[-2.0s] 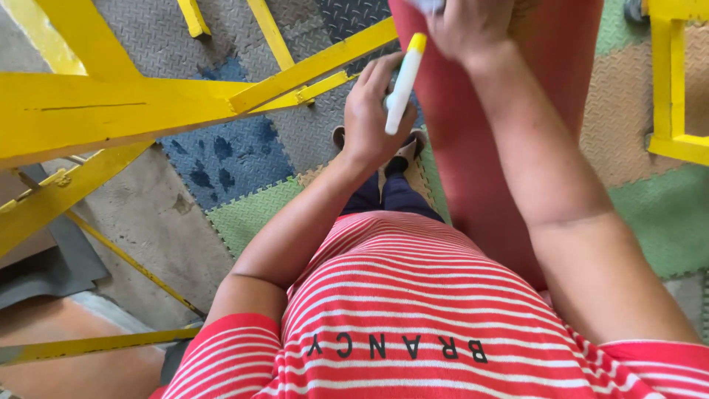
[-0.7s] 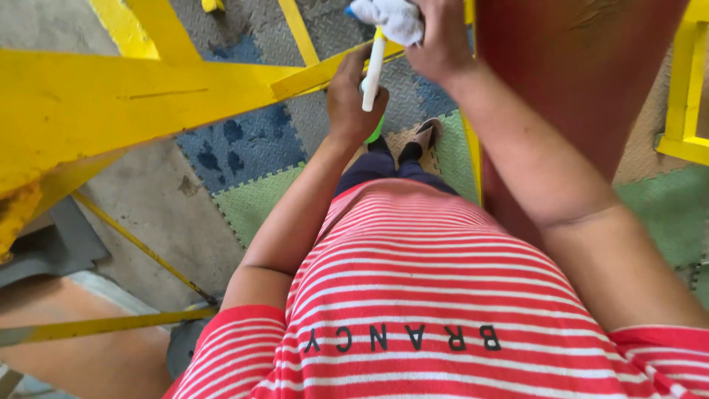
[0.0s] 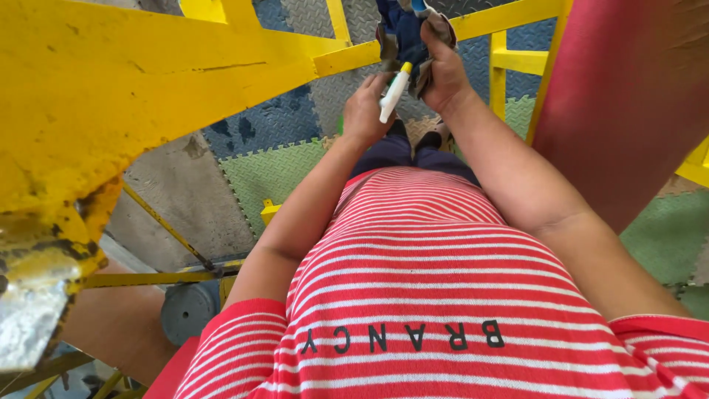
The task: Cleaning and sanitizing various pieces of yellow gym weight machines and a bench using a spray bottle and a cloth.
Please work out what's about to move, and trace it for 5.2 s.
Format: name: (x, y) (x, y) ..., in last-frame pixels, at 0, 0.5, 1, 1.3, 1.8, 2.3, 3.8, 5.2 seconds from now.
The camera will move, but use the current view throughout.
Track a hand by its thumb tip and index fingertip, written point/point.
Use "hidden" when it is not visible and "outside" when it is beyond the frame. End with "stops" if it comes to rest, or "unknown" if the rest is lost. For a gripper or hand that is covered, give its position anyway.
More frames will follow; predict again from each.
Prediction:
green spray bottle with white and yellow nozzle: (387, 103) (366, 101) (335, 127) (351, 118) (349, 126) (359, 116) (313, 153) (276, 163)
blue and white cloth: (410, 39) (422, 27) (337, 53) (449, 5) (358, 48) (415, 37) (248, 78) (259, 52)
left hand: (392, 108)/(394, 75) (369, 105)/(368, 81) (341, 125)/(334, 102) (359, 113)/(354, 87) (358, 122)/(356, 98) (366, 110)/(362, 83) (321, 134)/(302, 116) (285, 156)/(253, 125)
right hand: (425, 25)/(413, 12) (420, 37)/(427, 1) (347, 75)/(328, 45) (455, 14)/(469, 11) (378, 72)/(348, 46) (410, 66)/(405, 22) (270, 105)/(248, 70) (257, 56)/(245, 50)

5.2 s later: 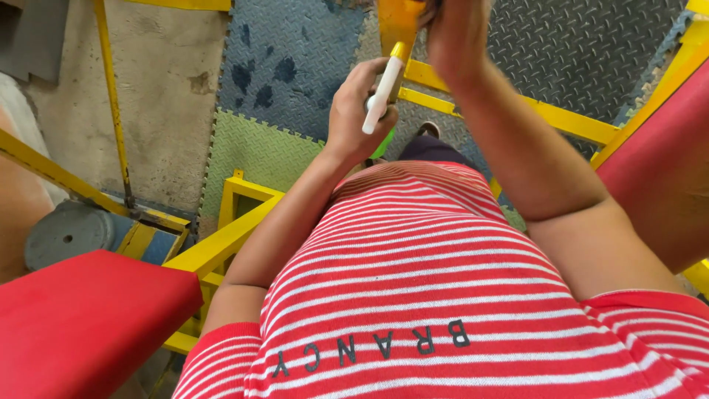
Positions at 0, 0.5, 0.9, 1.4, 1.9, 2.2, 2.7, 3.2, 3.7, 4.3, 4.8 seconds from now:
green spray bottle with white and yellow nozzle: (379, 105) (390, 94) (393, 89) (401, 89) (370, 83) (354, 85) (333, 86) (324, 87) (318, 97) (325, 72) (329, 53)
blue and white cloth: (427, 11) outside outside outside (401, 10) (397, 25) (410, 29) (419, 71) (410, 63) (399, 72) (389, 66)
left hand: (388, 105)/(390, 59) (398, 92)/(390, 44) (400, 85)/(389, 41) (405, 87)/(391, 45) (377, 86)/(364, 45) (367, 95)/(360, 52) (340, 96)/(349, 55) (325, 100)/(337, 64) (321, 107)/(335, 72) (327, 86)/(341, 47) (330, 72)/(357, 48)

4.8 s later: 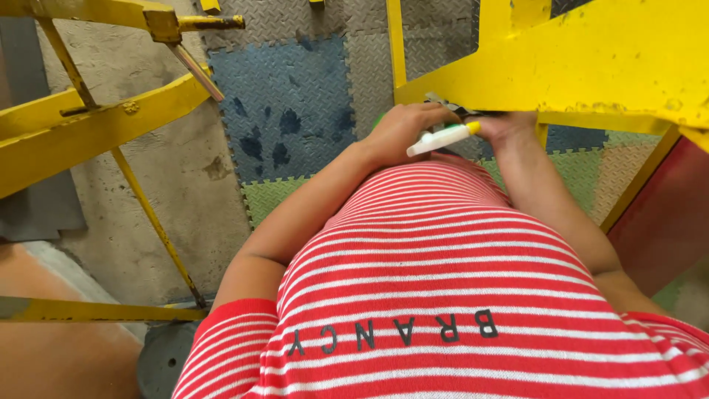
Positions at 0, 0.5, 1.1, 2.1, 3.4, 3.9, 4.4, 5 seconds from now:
green spray bottle with white and yellow nozzle: (430, 136) (428, 110) (418, 81) (399, 29) outside outside outside outside
blue and white cloth: (456, 109) hidden hidden (452, 54) outside outside outside (443, 101)
left hand: (436, 152)/(459, 123) (433, 123)/(457, 97) (417, 100)/(448, 80) (391, 43)/(429, 25) outside outside outside outside
right hand: (516, 64)/(490, 59) (502, 67)/(481, 60) (522, 84)/(500, 61) (477, 85)/(491, 57) outside outside outside (437, 98)/(456, 66)

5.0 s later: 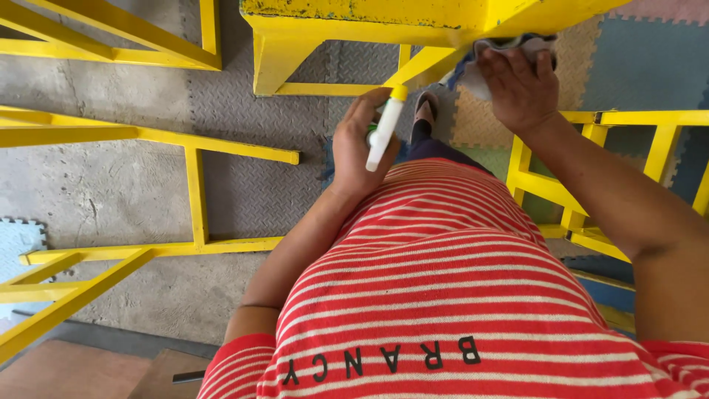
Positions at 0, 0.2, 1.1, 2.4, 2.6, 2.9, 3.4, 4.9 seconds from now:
green spray bottle with white and yellow nozzle: (379, 135) (397, 132) (444, 92) (447, 86) (457, 86) (460, 98) (477, 120) (700, 117)
blue and white cloth: (498, 64) (447, 53) (552, 60) outside outside (536, 53) (578, 49) outside
left hand: (389, 134)/(388, 92) (407, 131)/(413, 88) (455, 97)/(458, 52) (455, 85)/(459, 41) (462, 90)/(471, 43) (470, 101)/(477, 57) (483, 125)/(503, 82) (695, 126)/outside
right hand: (486, 68)/(475, 48) (435, 64)/(433, 49) (571, 40)/(564, 29) outside outside (561, 0)/outside (600, 43)/(575, 21) outside

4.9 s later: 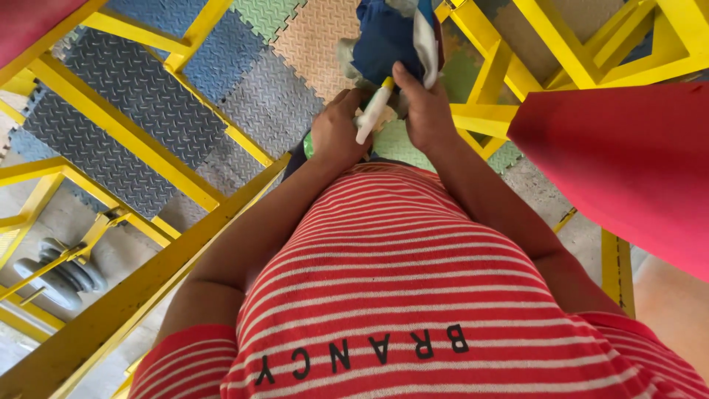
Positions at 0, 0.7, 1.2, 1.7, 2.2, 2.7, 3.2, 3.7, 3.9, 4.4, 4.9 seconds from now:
green spray bottle with white and yellow nozzle: (362, 121) (404, 0) outside outside outside outside outside outside outside outside outside
blue and white cloth: (393, 42) outside outside outside outside outside hidden hidden outside outside outside
left hand: (369, 127)/(369, 92) (409, 10)/outside outside outside outside outside outside outside outside outside outside
right hand: (400, 69)/(398, 53) outside outside outside outside outside unknown

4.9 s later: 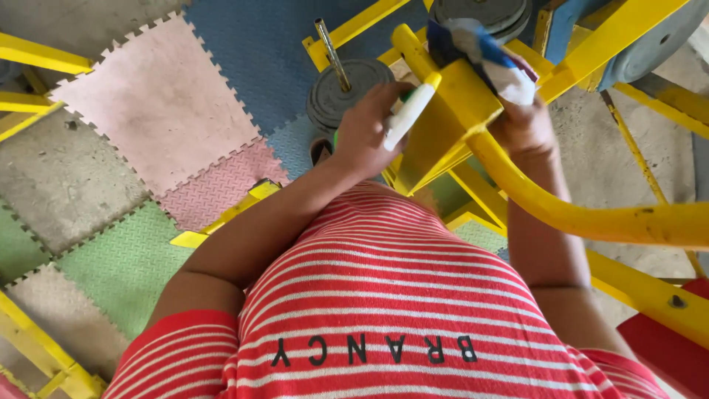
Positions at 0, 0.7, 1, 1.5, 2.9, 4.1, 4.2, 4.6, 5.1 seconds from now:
green spray bottle with white and yellow nozzle: (403, 116) (412, 139) (414, 147) (389, 133) (354, 84) (314, 89) (316, 86) (325, 35) (316, 48)
blue and white cloth: (484, 60) (503, 106) (502, 87) (480, 92) (454, 67) (409, 33) (408, 33) (412, 48) (391, 53)
left hand: (408, 130)/(412, 89) (424, 145)/(418, 101) (425, 148)/(420, 112) (393, 140)/(423, 112) (357, 96)/(389, 69) (322, 102)/(339, 63) (320, 98)/(341, 59) (327, 49)/(355, 16) (326, 65)/(349, 59)
right hand: (506, 95)/(481, 53) (501, 135)/(499, 94) (489, 105)/(482, 88) (492, 126)/(493, 107) (420, 75)/(434, 32) (363, 61)/(378, 20) (364, 62)/(379, 16) (364, 20)/(390, 37) (363, 72)/(369, 42)

